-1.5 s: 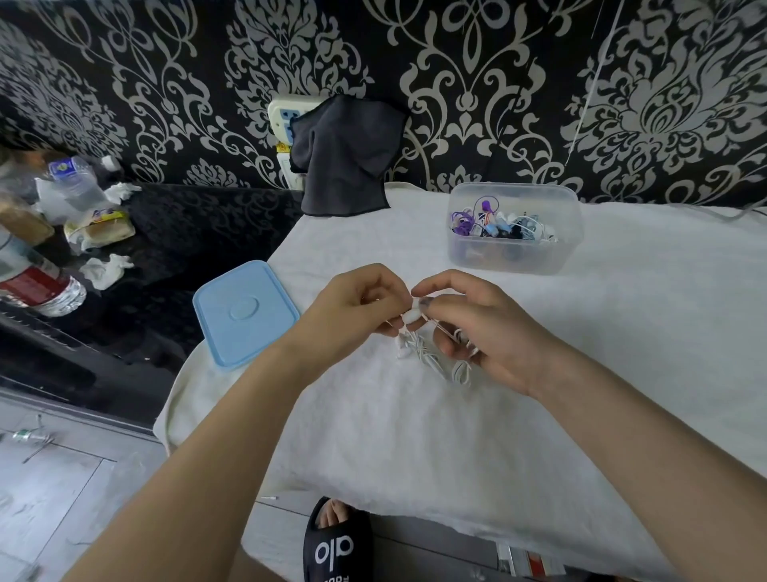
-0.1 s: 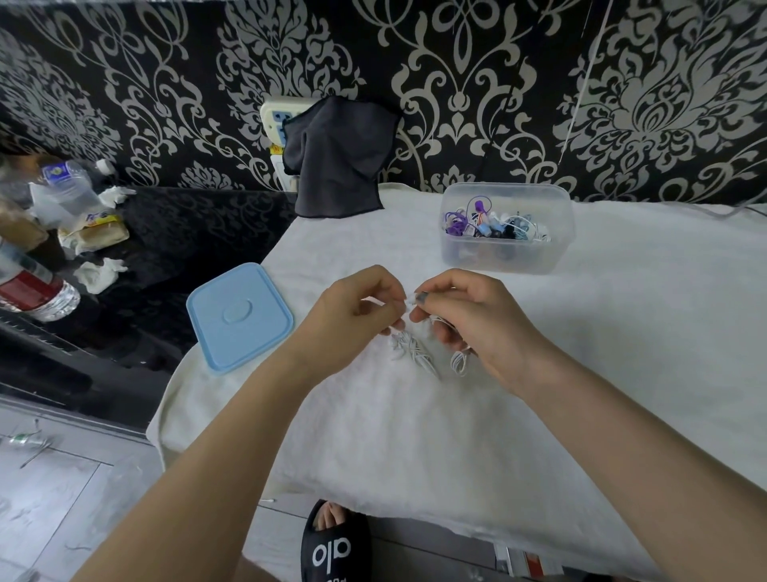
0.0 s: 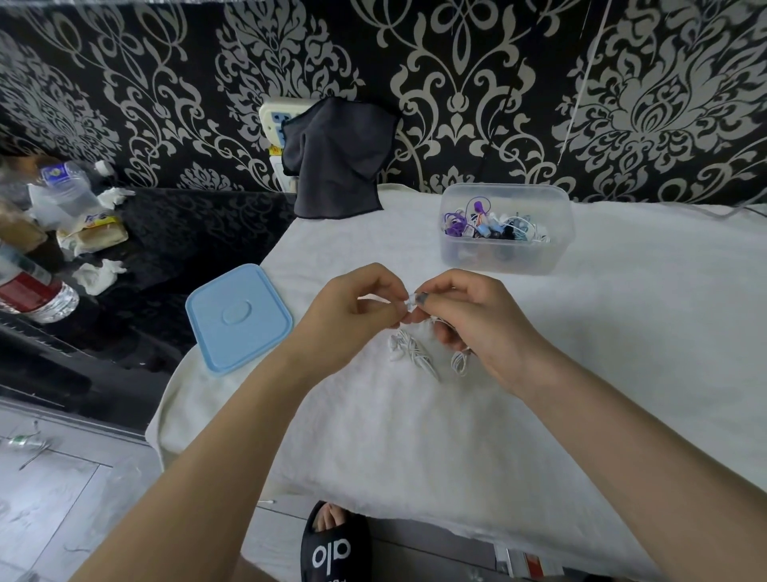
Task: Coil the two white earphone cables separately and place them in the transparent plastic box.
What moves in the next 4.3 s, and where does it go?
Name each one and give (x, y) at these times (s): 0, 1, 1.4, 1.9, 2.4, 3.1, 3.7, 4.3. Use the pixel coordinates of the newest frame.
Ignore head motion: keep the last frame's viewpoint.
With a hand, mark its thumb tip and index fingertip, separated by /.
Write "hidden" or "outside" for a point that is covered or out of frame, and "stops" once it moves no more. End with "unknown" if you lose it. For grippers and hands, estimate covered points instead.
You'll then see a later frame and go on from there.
white earphone cable: (453, 338) (453, 341) (450, 340) (445, 345) (446, 343) (451, 337) (477, 315) (522, 209)
left hand: (400, 308)/(402, 304) (395, 303)/(404, 295) (398, 298)/(403, 290) (402, 295)/(399, 290) (397, 286)/(400, 286) (419, 284)/(425, 305) (441, 277)/(440, 282) (514, 219)/(505, 213)
right hand: (423, 298)/(420, 301) (418, 298)/(415, 299) (416, 296)/(419, 295) (415, 293)/(418, 293) (421, 290)/(418, 290) (423, 291)/(422, 286) (462, 291)/(457, 277) (537, 198)/(517, 196)

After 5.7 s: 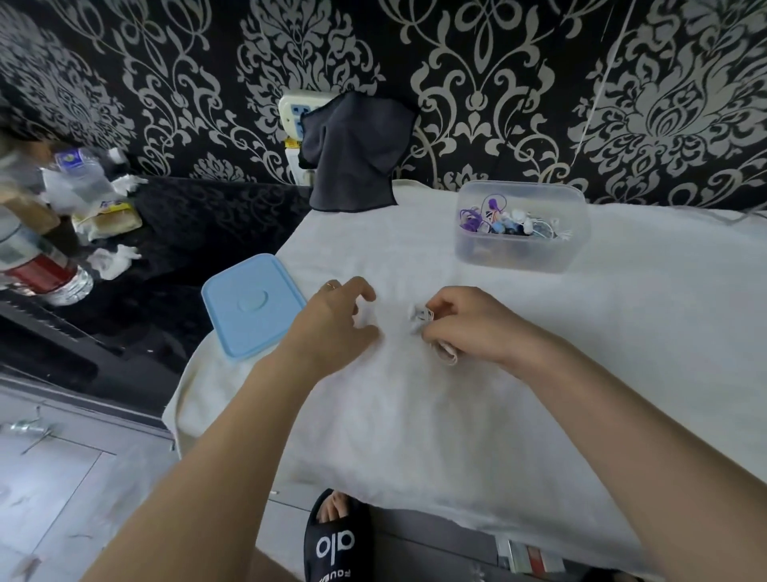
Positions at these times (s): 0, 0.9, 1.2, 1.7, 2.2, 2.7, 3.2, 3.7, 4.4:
white earphone cable: (433, 332) (438, 346) (427, 330) (429, 327) (412, 313) (418, 309) (416, 301) (415, 300) (422, 302)
left hand: (373, 326)/(373, 302) (398, 312)/(400, 314) (399, 309)/(398, 313) (352, 311)/(366, 310) (363, 318)/(365, 319) (383, 306)/(382, 305) (393, 299)/(399, 302) (394, 299)/(405, 300) (400, 309)/(411, 298)
right hand: (425, 332)/(424, 323) (404, 328)/(414, 319) (406, 316)/(403, 319) (416, 303)/(407, 317) (418, 306)/(400, 305) (419, 297)/(415, 299) (422, 291)/(418, 293) (426, 290)/(423, 293) (422, 290)/(423, 298)

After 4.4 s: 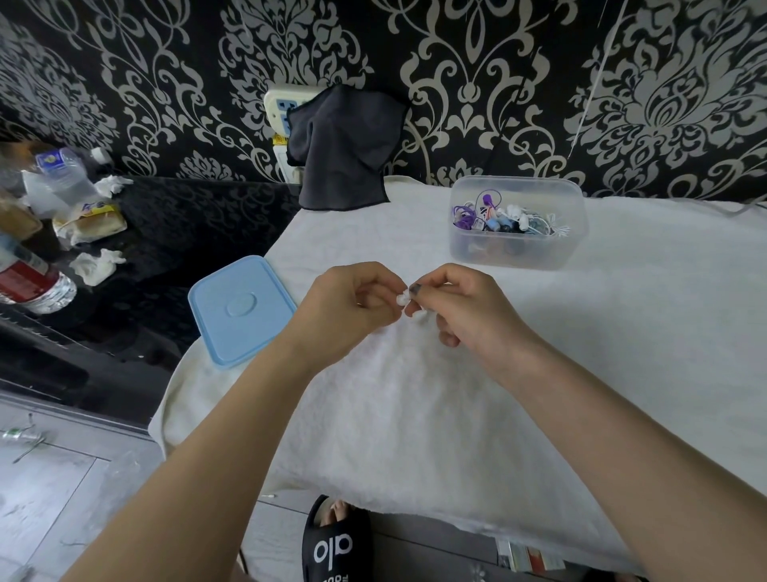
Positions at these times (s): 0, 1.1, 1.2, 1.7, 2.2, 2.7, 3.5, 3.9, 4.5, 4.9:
white earphone cable: (415, 306) (446, 318) (446, 316) (441, 312) (433, 321) (422, 315) (411, 295) (403, 295) (455, 322) (455, 321)
left hand: (392, 313)/(403, 301) (395, 318)/(402, 299) (388, 314)/(397, 291) (401, 298)/(398, 298) (379, 283)/(385, 285) (359, 332)/(365, 325) (388, 310)/(387, 299) (392, 309)/(390, 299) (395, 301)/(398, 290) (397, 298)/(399, 289)
right hand: (414, 293)/(416, 301) (405, 298)/(401, 299) (407, 295)/(404, 294) (411, 290)/(403, 284) (403, 289)/(396, 289) (409, 290)/(411, 310) (414, 286)/(404, 282) (406, 289)/(407, 291) (411, 291)/(410, 292) (408, 291)/(414, 291)

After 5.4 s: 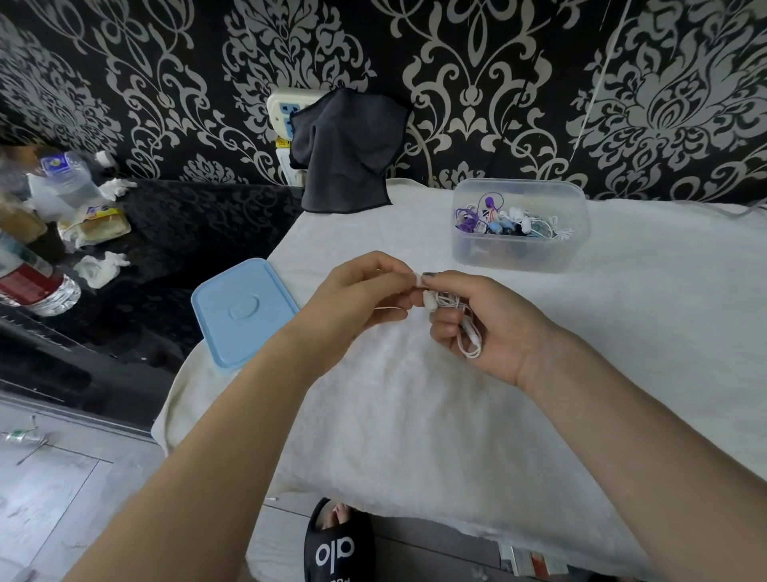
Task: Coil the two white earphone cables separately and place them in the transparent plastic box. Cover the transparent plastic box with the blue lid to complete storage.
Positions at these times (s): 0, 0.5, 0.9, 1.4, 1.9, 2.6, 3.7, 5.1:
white earphone cable: (459, 318) (521, 210) (516, 224) hidden hidden hidden hidden hidden
blue plastic lid: (244, 310) (244, 310) (244, 310) (244, 310) (232, 313) (290, 267) (508, 205) (522, 208)
transparent plastic box: (520, 227) (520, 227) (520, 227) (520, 227) (520, 227) (520, 227) (520, 227) (532, 245)
left hand: (410, 281)/(414, 284) (485, 193)/(486, 185) (503, 217)/(499, 216) (443, 208)/(439, 180) (226, 338)/(174, 321) (236, 256)/(233, 243) (482, 215)/(452, 191) (495, 213)/(459, 200)
right hand: (420, 283)/(429, 286) (522, 193)/(509, 196) (533, 216)/(534, 219) (490, 194)/(487, 190) (278, 314)/(273, 316) (343, 200)/(331, 229) (572, 205)/(605, 182) (591, 223)/(576, 219)

